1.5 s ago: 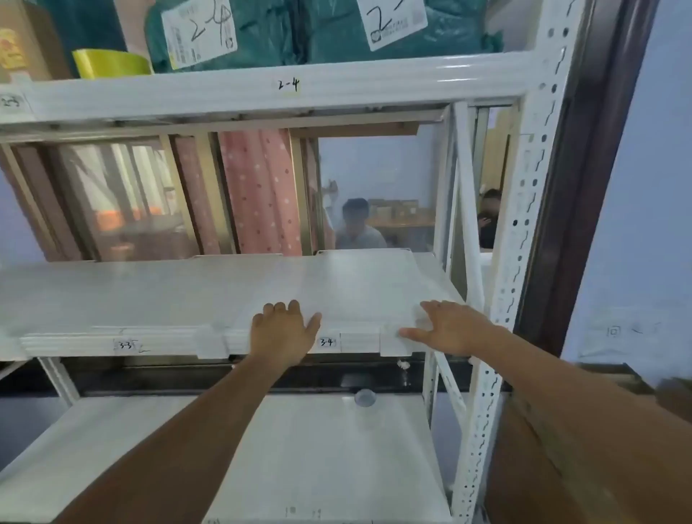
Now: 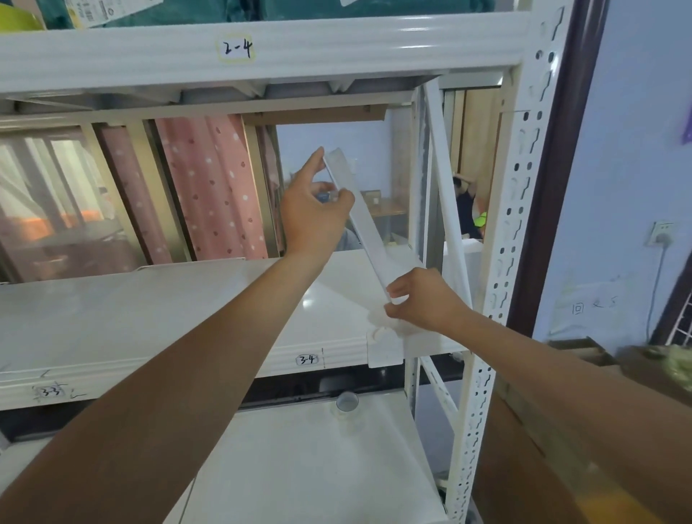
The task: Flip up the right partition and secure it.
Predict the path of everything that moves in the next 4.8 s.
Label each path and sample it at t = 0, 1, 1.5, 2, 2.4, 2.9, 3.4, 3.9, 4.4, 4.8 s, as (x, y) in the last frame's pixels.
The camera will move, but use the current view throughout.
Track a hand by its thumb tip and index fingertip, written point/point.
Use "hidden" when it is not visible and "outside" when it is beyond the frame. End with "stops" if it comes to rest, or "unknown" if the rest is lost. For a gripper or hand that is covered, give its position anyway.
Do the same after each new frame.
translucent plastic partition: (362, 225) (368, 219) (371, 224) (373, 223) (373, 221) (376, 222) (377, 222) (378, 222) (380, 226) (381, 229)
left hand: (350, 187)/(318, 145) (374, 167)/(354, 122) (385, 173)/(367, 123) (391, 183)/(375, 131) (392, 179)/(378, 131) (395, 177)/(381, 128) (394, 182)/(383, 129) (396, 185)/(386, 130) (400, 192)/(392, 133) (402, 198)/(395, 139)
right hand: (385, 308)/(391, 289) (375, 306)/(377, 299) (377, 309)/(389, 319) (381, 308)/(400, 327) (383, 303)/(402, 317) (386, 302)/(398, 318) (385, 302)/(402, 322) (386, 306)/(409, 326) (385, 312)/(407, 328) (387, 318)/(407, 334)

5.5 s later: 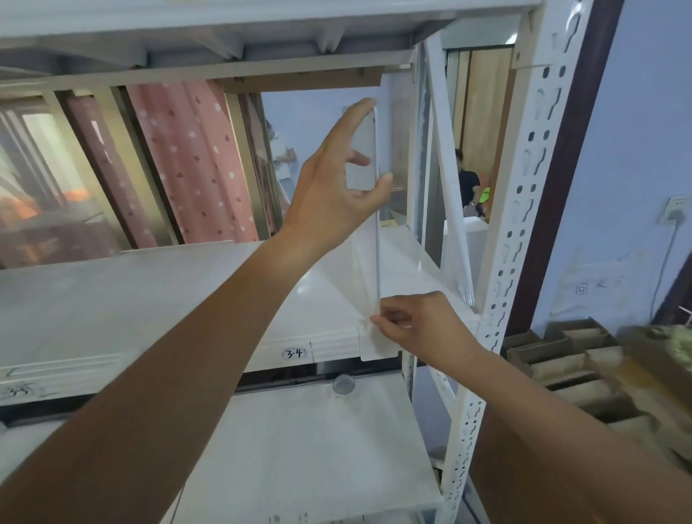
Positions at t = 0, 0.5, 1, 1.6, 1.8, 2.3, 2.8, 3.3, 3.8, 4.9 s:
translucent plastic partition: (369, 216) (362, 205) (360, 205) (345, 206) (339, 208) (324, 209) (320, 209) (316, 211) (315, 212) (308, 209)
left hand: (391, 178)/(365, 103) (376, 336)/(363, 321) (370, 333)/(363, 328) (354, 336)/(345, 333) (345, 338)/(340, 335) (325, 346)/(325, 334) (320, 350)/(320, 335) (316, 350)/(316, 336) (314, 350)/(314, 336) (249, 376)/(239, 322)
right hand: (376, 315)/(397, 327) (390, 338)/(391, 320) (390, 333)/(384, 329) (375, 335)/(370, 333) (369, 334)/(365, 334) (353, 335)/(350, 335) (349, 335)/(346, 337) (344, 336)/(343, 338) (342, 335)/(342, 338) (292, 393)/(350, 332)

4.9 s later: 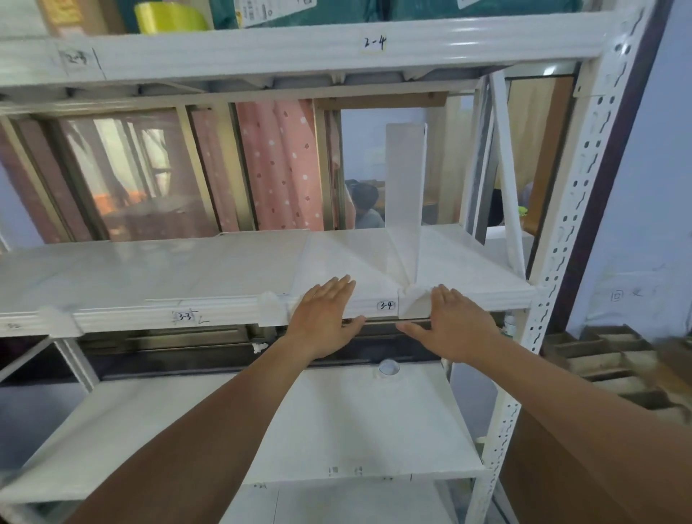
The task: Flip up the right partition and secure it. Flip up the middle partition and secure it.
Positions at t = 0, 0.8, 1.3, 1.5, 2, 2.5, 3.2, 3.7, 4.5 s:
translucent plastic partition: (249, 265) (249, 265) (249, 265) (243, 268) (251, 249) (263, 213) (278, 196) (283, 201) (284, 201)
left hand: (363, 312)/(351, 275) (210, 313)/(202, 288) (167, 284)/(157, 277) (172, 283)/(156, 284) (171, 245)/(155, 233) (212, 189)/(179, 157) (239, 174)/(216, 120) (247, 180)/(227, 120) (249, 183)/(234, 119)
right hand: (401, 320)/(435, 288) (284, 306)/(320, 273) (240, 279)/(285, 269) (246, 271)/(283, 276) (253, 281)/(280, 265) (266, 282)/(278, 263) (259, 281)/(270, 269) (263, 280)/(273, 285) (263, 285)/(266, 288)

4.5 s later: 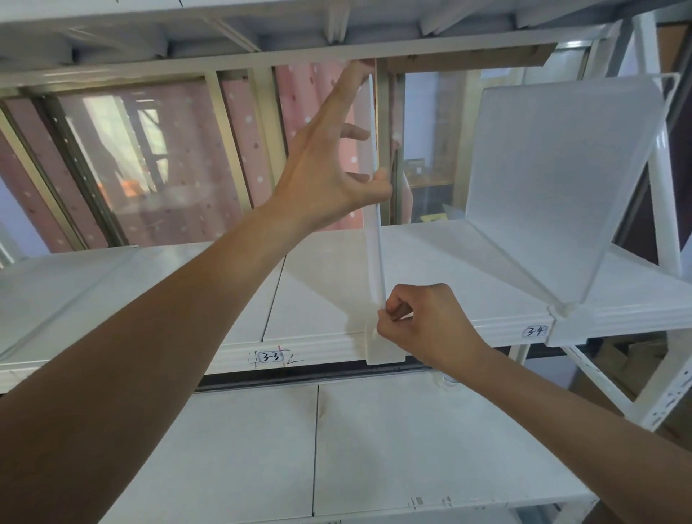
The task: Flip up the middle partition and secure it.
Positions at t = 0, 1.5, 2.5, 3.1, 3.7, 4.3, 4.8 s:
left hand: (384, 174)/(368, 73) (401, 177)/(388, 78) (392, 191)/(387, 94) (396, 192)/(391, 90) (392, 246)/(336, 177) (378, 345)/(364, 321) (373, 350)/(362, 321)
right hand: (384, 315)/(393, 321) (385, 315)/(396, 321) (385, 320)/(396, 324) (384, 321)/(400, 321) (392, 344)/(392, 320) (402, 345)/(399, 322) (405, 346)/(398, 323)

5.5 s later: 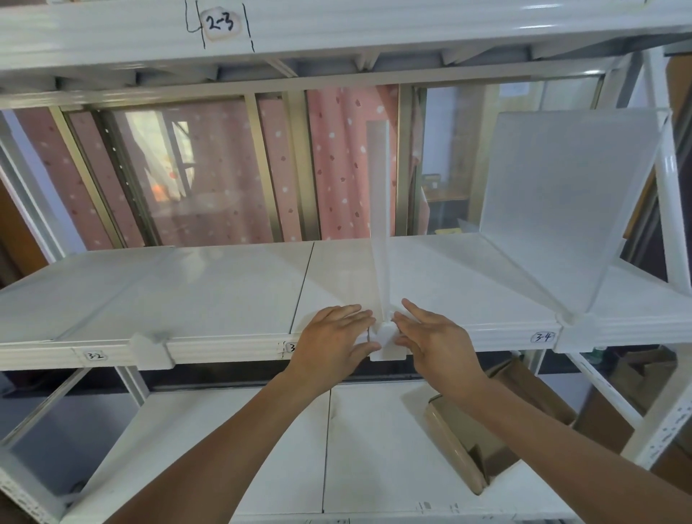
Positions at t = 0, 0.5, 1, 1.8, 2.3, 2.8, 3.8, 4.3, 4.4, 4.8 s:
translucent plastic partition: (379, 216) (375, 216) (365, 216) (347, 216) (339, 216) (332, 218) (327, 219) (324, 219) stops
left hand: (375, 345)/(367, 320) (371, 344)/(363, 318) (363, 343)/(355, 318) (339, 348)/(338, 316) (330, 350)/(329, 316) (323, 350)/(323, 317) (316, 349)/(316, 316) stops
right hand: (407, 346)/(397, 325) (401, 347)/(392, 324) (392, 349)/(382, 327) (371, 351)/(360, 332) (361, 356)/(353, 334) (354, 356)/(345, 334) (347, 358)/(338, 333) stops

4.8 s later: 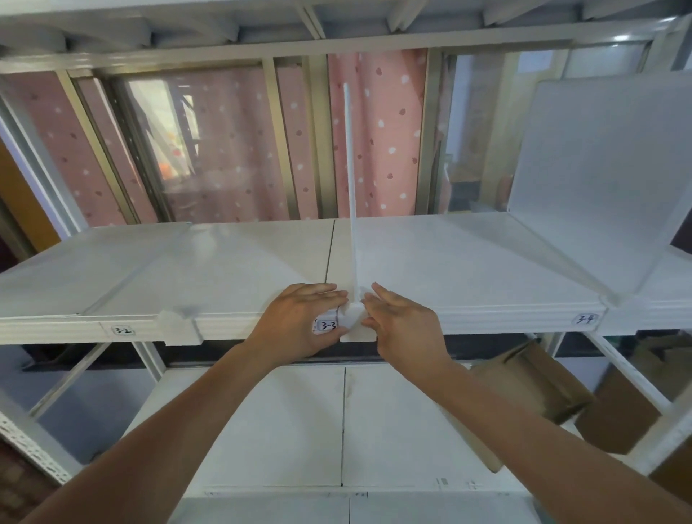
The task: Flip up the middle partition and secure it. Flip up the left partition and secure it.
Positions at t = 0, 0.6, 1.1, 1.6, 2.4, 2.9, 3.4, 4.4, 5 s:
translucent plastic partition: (84, 267) (84, 267) (84, 267) (84, 267) (84, 267) (92, 270) (97, 250) (155, 201) (191, 197)
left hand: (344, 328)/(342, 295) (338, 326)/(330, 287) (232, 363)/(222, 317) (124, 327)/(119, 288) (4, 285)/outside outside outside (43, 176)/(4, 115) (88, 159)/(60, 87)
right hand: (373, 335)/(367, 311) (356, 332)/(370, 291) (288, 396)/(327, 323) (173, 338)/(233, 277) (58, 315)/(138, 273) (30, 331)/(107, 301) (62, 311)/(119, 294) (131, 286)/(156, 261) (153, 295)/(168, 270)

